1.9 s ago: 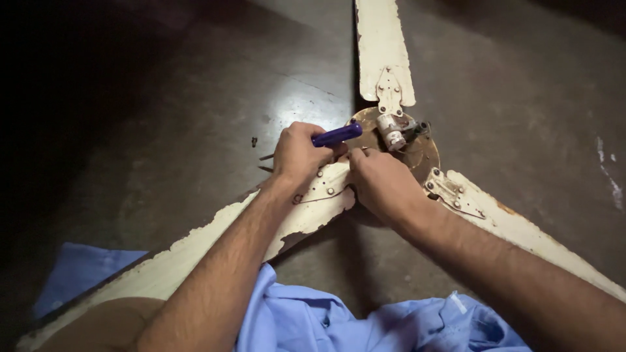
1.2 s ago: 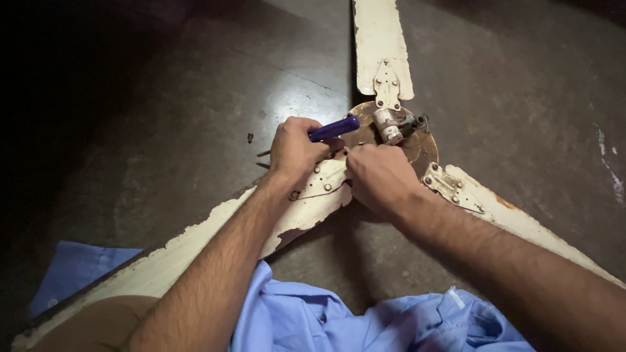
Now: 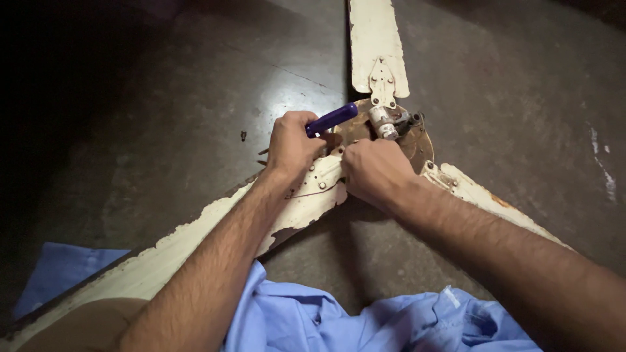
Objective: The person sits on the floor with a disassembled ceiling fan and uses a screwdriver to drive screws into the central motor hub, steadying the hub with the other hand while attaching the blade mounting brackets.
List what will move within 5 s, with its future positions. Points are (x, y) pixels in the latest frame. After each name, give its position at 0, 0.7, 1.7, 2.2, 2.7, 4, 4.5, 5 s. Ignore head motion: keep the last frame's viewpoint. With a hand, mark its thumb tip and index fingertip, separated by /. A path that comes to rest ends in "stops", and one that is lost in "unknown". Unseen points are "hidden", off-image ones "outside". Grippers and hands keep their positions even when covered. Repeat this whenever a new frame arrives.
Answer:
purple-handled screwdriver: (315, 127) (316, 127) (393, 153) (430, 152) (420, 149) (398, 121) (389, 118) (394, 117)
small metal screw: hidden hidden hidden (351, 183) (354, 177) (355, 171) stops
left hand: (336, 138)/(326, 134) (335, 137)/(327, 132) (389, 173)/(391, 135) (347, 194)/(339, 173) (351, 182)/(349, 177) (356, 177)/(352, 170) stops
right hand: (354, 171)/(360, 175) (358, 175)/(358, 176) (408, 147)/(400, 132) (435, 143)/(434, 141) (423, 140)/(424, 139) (392, 127)/(397, 115) (379, 124)/(387, 104) (390, 125)/(392, 114)

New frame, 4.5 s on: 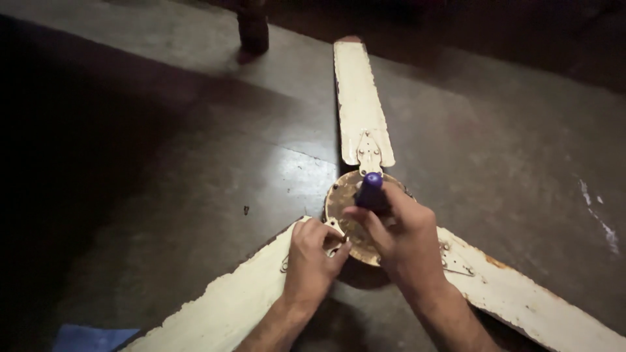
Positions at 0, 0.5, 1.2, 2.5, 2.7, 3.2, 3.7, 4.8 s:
right hand: (356, 209)/(361, 191) (368, 206)/(369, 195) (359, 208)/(355, 189) (338, 204)/(373, 200) (335, 201)/(371, 195) (345, 195)/(356, 182) (348, 192)/(362, 191) (337, 199)/(364, 199)

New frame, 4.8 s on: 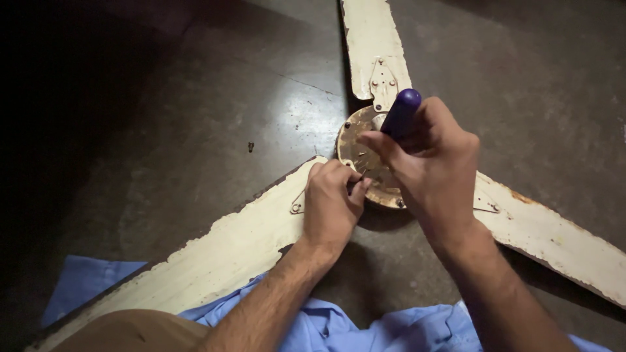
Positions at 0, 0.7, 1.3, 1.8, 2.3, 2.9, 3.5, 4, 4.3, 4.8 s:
right hand: (366, 132)/(398, 134) (362, 134)/(388, 125) (371, 134)/(391, 110) (361, 125)/(403, 111) (374, 121)/(402, 104) (367, 129)/(383, 98) (354, 131)/(376, 126) (371, 131)/(384, 129) (353, 133)/(386, 136) (355, 143)/(381, 141)

